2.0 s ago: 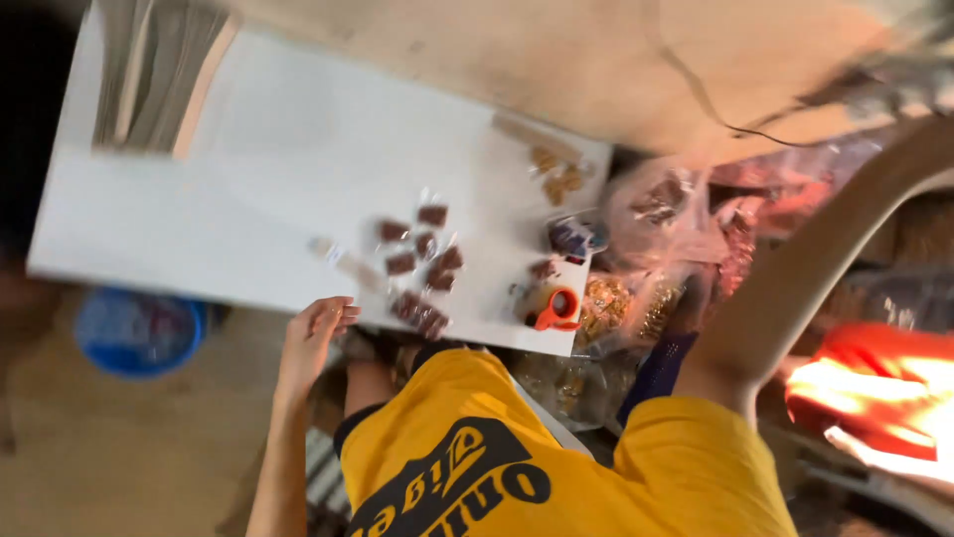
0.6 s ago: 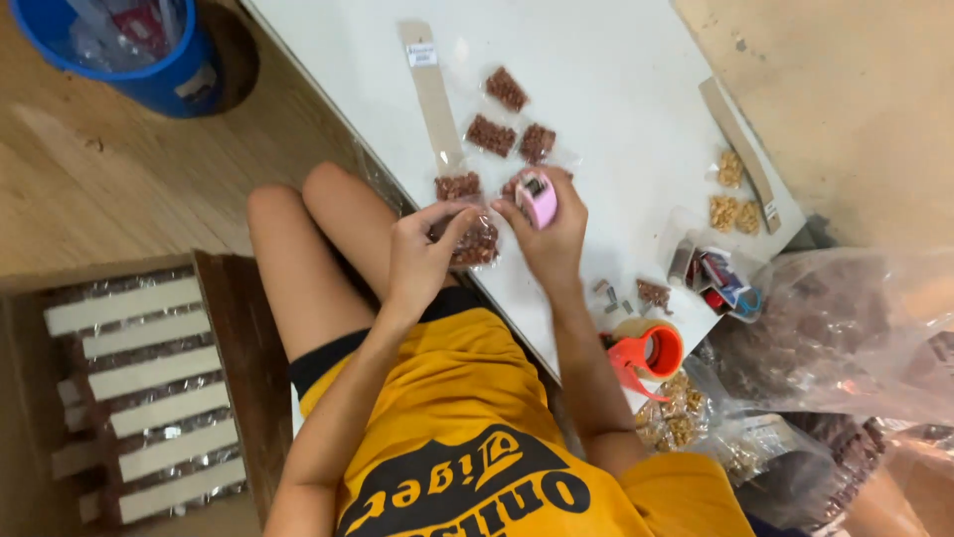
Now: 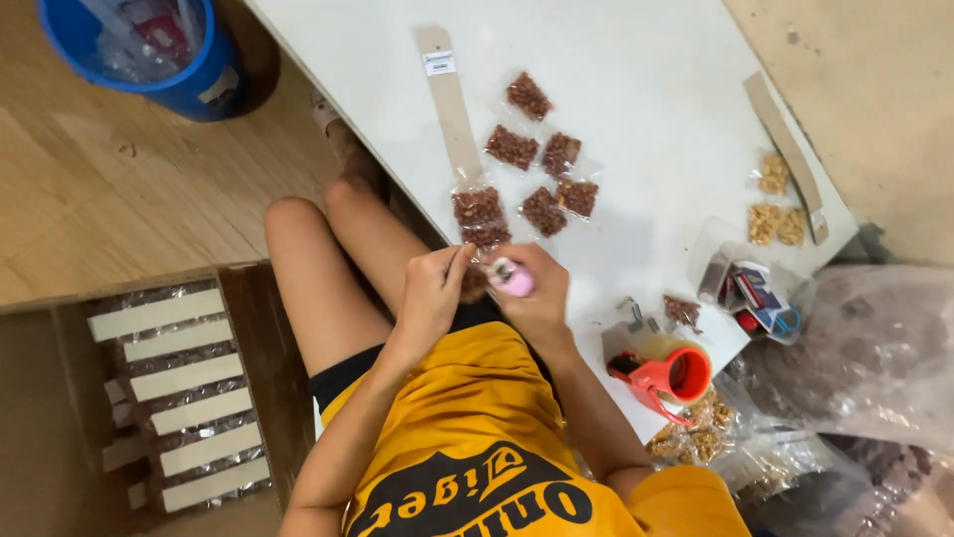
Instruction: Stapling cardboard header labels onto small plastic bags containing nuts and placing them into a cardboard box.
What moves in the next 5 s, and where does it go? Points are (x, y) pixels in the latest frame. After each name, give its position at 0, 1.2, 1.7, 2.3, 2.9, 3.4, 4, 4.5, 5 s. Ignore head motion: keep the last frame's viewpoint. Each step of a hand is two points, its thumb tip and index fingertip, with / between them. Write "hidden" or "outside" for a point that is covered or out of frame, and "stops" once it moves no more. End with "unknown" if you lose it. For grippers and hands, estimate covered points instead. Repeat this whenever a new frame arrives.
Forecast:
pink stapler: (511, 277) (571, 275) (591, 275) stops
small bag of brown nuts: (474, 277) (456, 276) (503, 272) (521, 274) (538, 277) stops
red-handled stamp: hidden hidden hidden hidden (538, 179) (463, 52) (439, 43) (443, 36) (680, 169)
small white and blue ink pad: (757, 291) (757, 291) (757, 291) (684, 289) (408, 177) hidden hidden hidden (448, 194)
left hand: (466, 249)/(473, 270) (460, 238)/(458, 261) (508, 234)/(512, 251) (595, 279)/(596, 254) (434, 187)/(396, 139) (476, 232)/(479, 192) (476, 231)/(481, 189) (473, 223)/(477, 186) (436, 164)/(447, 155)
right hand: (481, 266)/(492, 257) (559, 278)/(570, 261) (693, 312)/(689, 292) (681, 295)/(707, 274) (557, 193)/(561, 160) (456, 69)/(470, 45) (430, 52)/(449, 30) (446, 48)/(453, 27) (717, 176)/(726, 178)

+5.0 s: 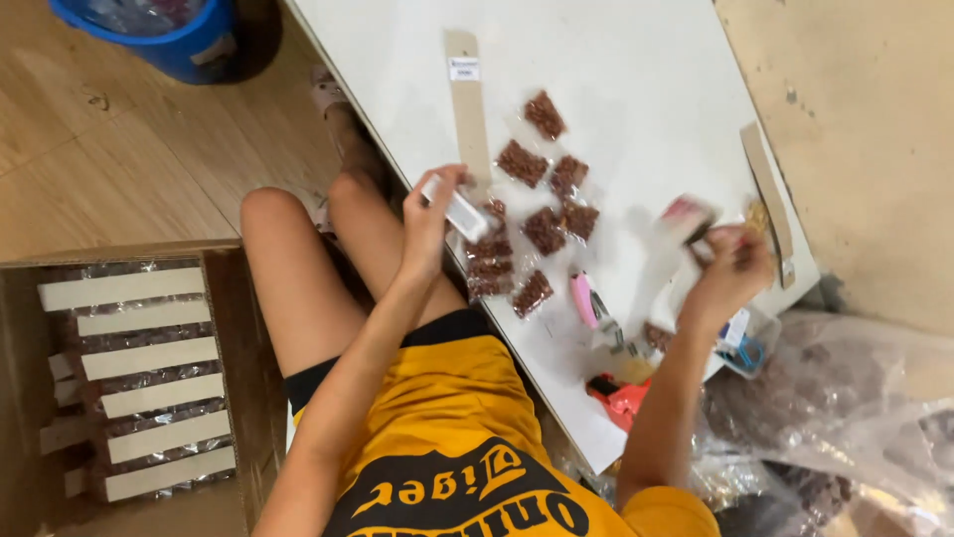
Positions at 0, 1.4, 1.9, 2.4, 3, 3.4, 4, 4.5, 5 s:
cardboard header strip with label: (473, 142) (473, 142) (459, 154) (492, 185) (442, 176) (457, 179) (443, 175) (433, 191) (443, 193)
pink stapler: (586, 300) (586, 300) (572, 270) (527, 226) (631, 268) (515, 269) (549, 182) (478, 178) (526, 179)
small bag of brown nuts: (578, 219) (578, 219) (578, 219) (578, 219) (578, 219) (511, 244) (487, 227) (487, 241) (487, 253)
red-handled stamp: (687, 218) (738, 354) stops
small white and blue ink pad: (455, 207) (761, 344) stops
left hand: (455, 182)/(465, 173) (469, 196)/(454, 181) (461, 200)/(455, 200) (496, 201)/(513, 221) (470, 230)/(472, 237) (454, 208)/(480, 221) (469, 230)/(458, 252) (467, 247)/(459, 264) (463, 235)/(462, 251)
right hand: (717, 227)/(726, 230) (658, 310)/(683, 302) (559, 269)/(569, 255) (496, 242)/(520, 218) (605, 264)/(628, 261) (526, 247)/(530, 240) (543, 170)/(564, 168) (451, 174)/(482, 171) (505, 175)/(534, 171)

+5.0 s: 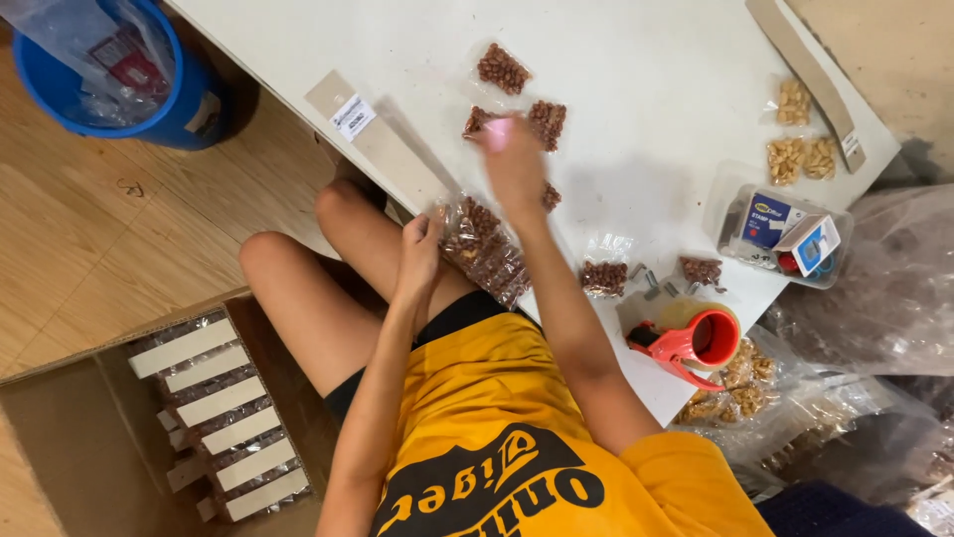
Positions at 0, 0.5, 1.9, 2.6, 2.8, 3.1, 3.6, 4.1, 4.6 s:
cardboard header strip with label: (408, 176) (404, 181) (430, 174) (429, 183) (425, 182) (413, 186) (412, 187) (421, 182) (422, 188)
pink stapler: (498, 134) (596, 167) (484, 179) (451, 139) (453, 129) (494, 155) (484, 138) (436, 116) (454, 178)
small bag of brown nuts: (479, 124) (479, 124) (479, 124) (479, 124) (479, 124) (476, 139) (444, 202) (452, 199) (455, 224)
small bag of brown nuts: (547, 124) (549, 138) (468, 224) (470, 246) (465, 224) (449, 212) hidden hidden hidden
left hand: (444, 212)/(448, 228) (437, 206)/(442, 219) (454, 203)/(467, 192) (450, 213)/(455, 232) (441, 205)/(450, 202) (425, 194)/(431, 201) (430, 192)/(440, 214) (432, 191)/(441, 191) (444, 194)/(420, 172)
right hand: (466, 138)/(497, 124) (564, 154)/(574, 142) (448, 210)/(464, 182) (421, 133)/(435, 124) (426, 138)/(441, 126) (490, 154)/(490, 144) (452, 131)/(464, 124) (407, 100)/(421, 95) (441, 195)/(452, 165)

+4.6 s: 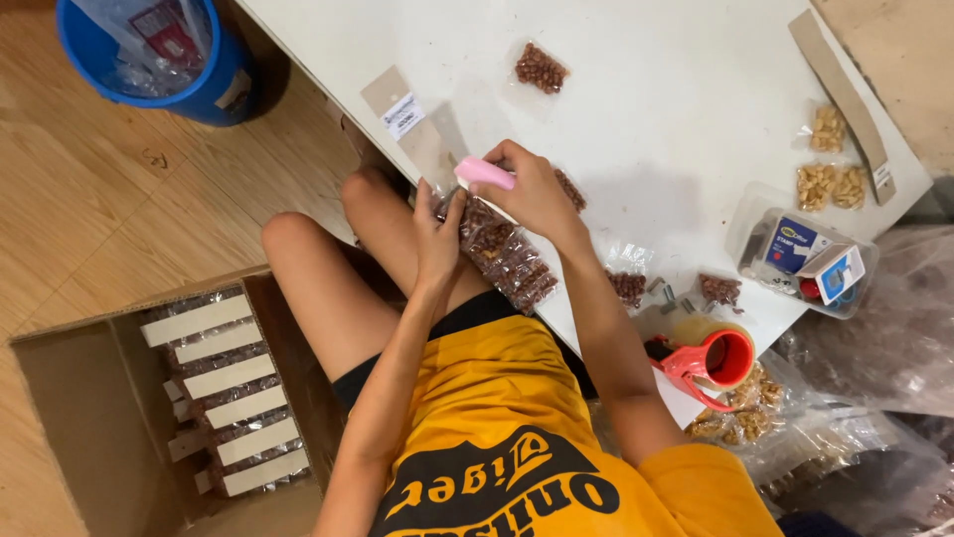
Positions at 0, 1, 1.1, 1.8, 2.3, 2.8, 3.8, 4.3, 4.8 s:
cardboard header strip with label: (450, 182) (445, 172) (462, 179) (447, 197) (447, 197) (438, 204) (463, 198) (466, 211) (493, 230)
pink stapler: (484, 175) (474, 186) (484, 178) (487, 145) (494, 112) (597, 171) (565, 224) (513, 132) (548, 171)
small bag of brown nuts: (540, 69) (540, 69) (540, 69) (540, 69) (540, 69) (550, 200) (481, 213) (486, 229) hidden
small bag of brown nuts: (571, 191) (571, 191) (571, 191) (571, 191) (571, 191) (571, 191) (571, 191) (571, 191) (538, 203)
left hand: (471, 189)/(450, 166) (465, 215)/(464, 185) (465, 212)/(460, 179) (480, 204)/(438, 178) (451, 191)/(446, 182) (420, 190)/(421, 194) (453, 192)/(460, 189) (468, 202)/(479, 219) (462, 203)/(478, 219)
right hand: (470, 191)/(483, 162) (463, 189)/(481, 168) (484, 176)/(485, 172) (455, 142)/(473, 129) (505, 132)/(506, 91) (566, 182)/(572, 165) (538, 261)/(549, 217) (464, 140)/(505, 109) (527, 187)/(544, 148)

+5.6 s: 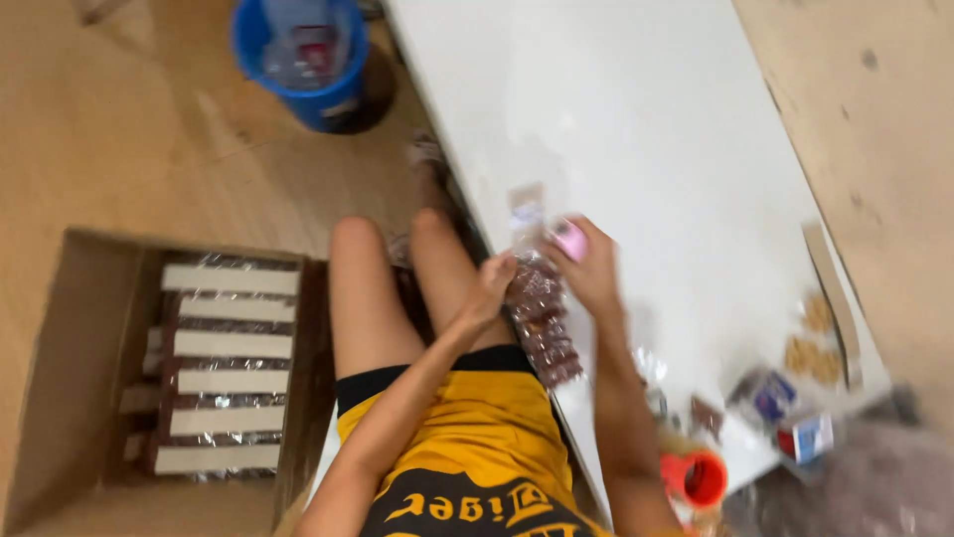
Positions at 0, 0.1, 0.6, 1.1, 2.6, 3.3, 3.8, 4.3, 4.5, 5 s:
cardboard header strip with label: (540, 291) (532, 290) (526, 294) (529, 295) (192, 274) (226, 326) (256, 317) (236, 300) stops
pink stapler: (568, 239) (549, 227) (554, 197) (657, 349) (627, 264) (622, 267) (636, 296) (612, 267) (599, 268) (618, 265)
left hand: (525, 253)/(529, 259) (529, 255)/(529, 265) (530, 254)/(531, 271) (521, 240)/(512, 251) (217, 303)/(242, 269) (294, 328)/(299, 308) (272, 295)/(231, 317) (226, 307)/(229, 302) (268, 281)/(265, 272) (315, 288)/(302, 274)
right hand: (539, 248)/(553, 226) (530, 232)/(547, 207) (531, 191)/(548, 198) (633, 360)/(646, 342) (630, 231)/(615, 248) (620, 242)/(609, 255) (628, 267)/(625, 273) (600, 263)/(614, 266) (595, 278)/(614, 271) (610, 274)/(635, 269)

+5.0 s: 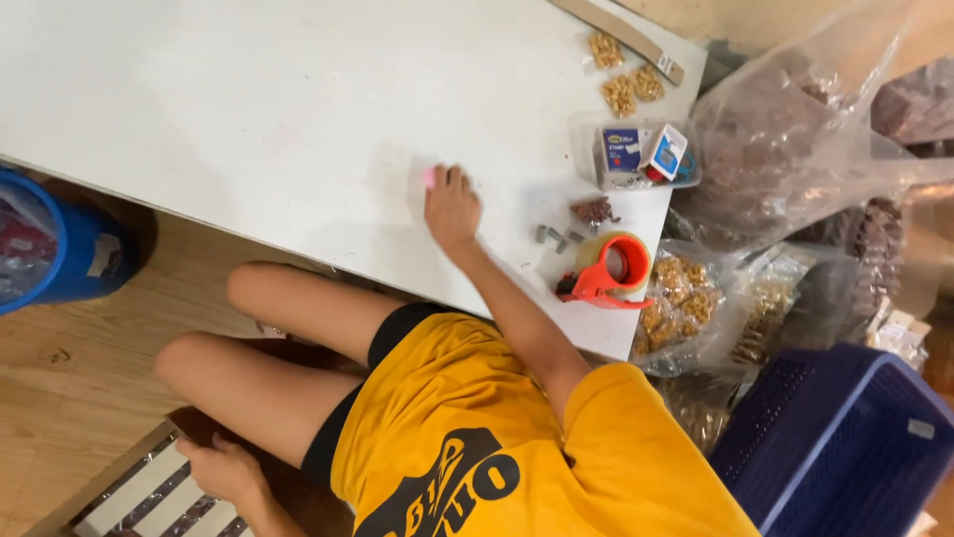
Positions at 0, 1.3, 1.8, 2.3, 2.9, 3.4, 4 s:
pink stapler: (429, 178) (482, 155) stops
small bag of brown nuts: (593, 210) (388, 280) (286, 325) (277, 357) (294, 325) (285, 342) (274, 355)
left hand: (213, 441)/(190, 444) (334, 362)/(278, 326) (304, 322)/(272, 312) (279, 357)/(273, 354) (262, 504)/(227, 458) (267, 507)/(232, 461) (256, 514)/(211, 479)
right hand: (428, 191)/(440, 170) (375, 231)/(353, 218) (338, 287)/(340, 258) (302, 300)/(296, 293) (312, 296)/(310, 285) (298, 306)/(295, 299) (286, 317)/(283, 311)

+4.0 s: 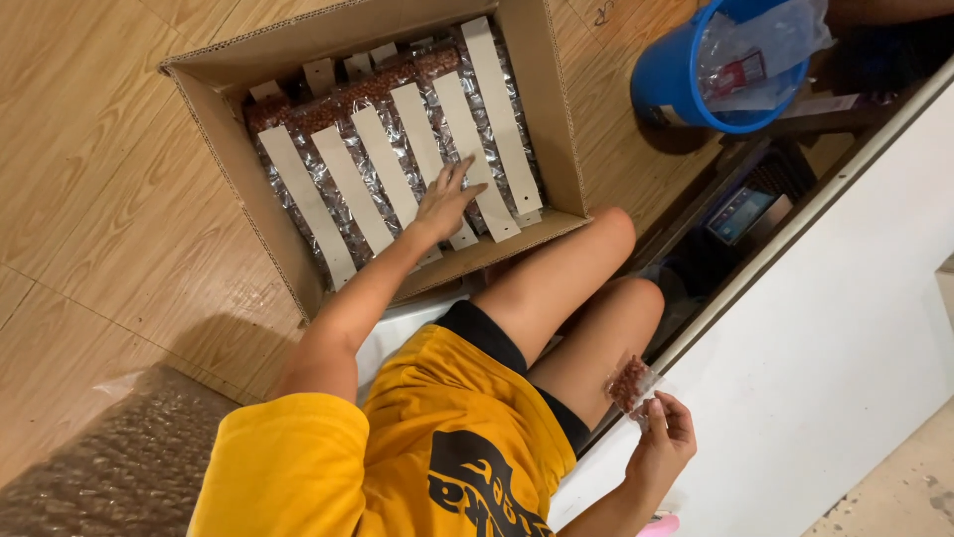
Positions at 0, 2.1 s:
pink stapler: (660, 525) (641, 510)
right hand: (654, 401)/(657, 396) (633, 502)/(641, 519)

